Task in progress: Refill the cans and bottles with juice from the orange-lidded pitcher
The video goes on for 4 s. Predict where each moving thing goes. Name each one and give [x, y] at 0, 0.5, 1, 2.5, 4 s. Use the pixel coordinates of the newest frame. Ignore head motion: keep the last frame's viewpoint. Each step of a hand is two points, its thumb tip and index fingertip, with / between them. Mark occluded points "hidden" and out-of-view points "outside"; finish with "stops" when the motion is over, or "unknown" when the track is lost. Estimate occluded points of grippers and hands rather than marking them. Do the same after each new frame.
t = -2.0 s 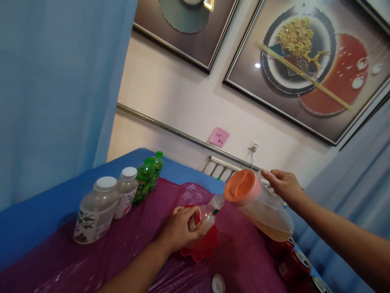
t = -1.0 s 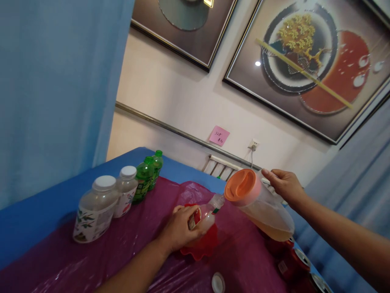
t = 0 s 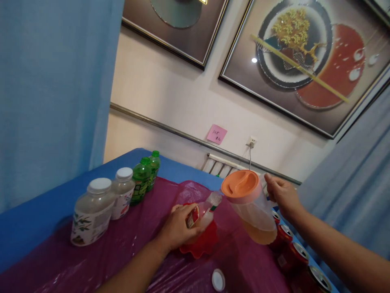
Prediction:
clear pitcher with orange lid: [251, 207] [250, 224] [262, 231] stops
clear bottle with red label and green neck band: [203, 214] [202, 211] [201, 206] [203, 220] [206, 222]
white bottle cap: [218, 280] [218, 280] [218, 280] [219, 211] [223, 216]
left hand: [201, 231]/[200, 213] [203, 220]/[197, 202] [205, 217]/[197, 200] [207, 234]/[204, 210] [205, 234]/[207, 212]
right hand: [265, 175]/[273, 192] [280, 212]/[277, 230] [298, 246]/[287, 246] [220, 215]/[226, 204] [231, 224]/[233, 207]

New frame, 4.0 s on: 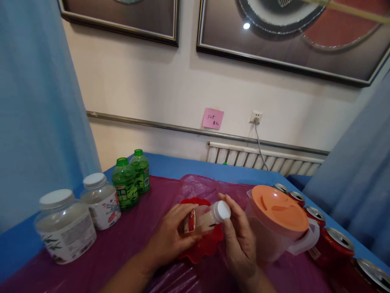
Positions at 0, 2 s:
clear bottle with red label and green neck band: [200, 221] [198, 202]
white bottle cap: [222, 211] [183, 179]
left hand: [200, 235]/[200, 209] [192, 208]/[183, 194]
right hand: [226, 222]/[228, 200] [217, 222]/[226, 195]

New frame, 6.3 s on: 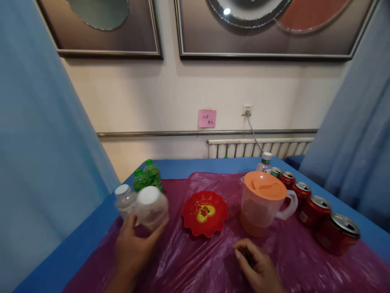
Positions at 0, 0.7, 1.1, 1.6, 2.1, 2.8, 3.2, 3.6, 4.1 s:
clear pitcher with orange lid: [261, 204] [261, 204] [261, 204] [261, 204] [261, 204] [261, 202] [255, 200] [247, 178] [239, 172]
white bottle cap: hidden [228, 207] [229, 212] [230, 213] [235, 233] [244, 243] stops
right hand: [236, 250]/[233, 255] [225, 211]/[226, 206] [228, 215]/[228, 209] [230, 220]/[228, 201] [238, 238]/[235, 225] [293, 197]/[298, 194] [273, 177]/[275, 190] [244, 148]/[262, 157] [226, 146]/[246, 149]

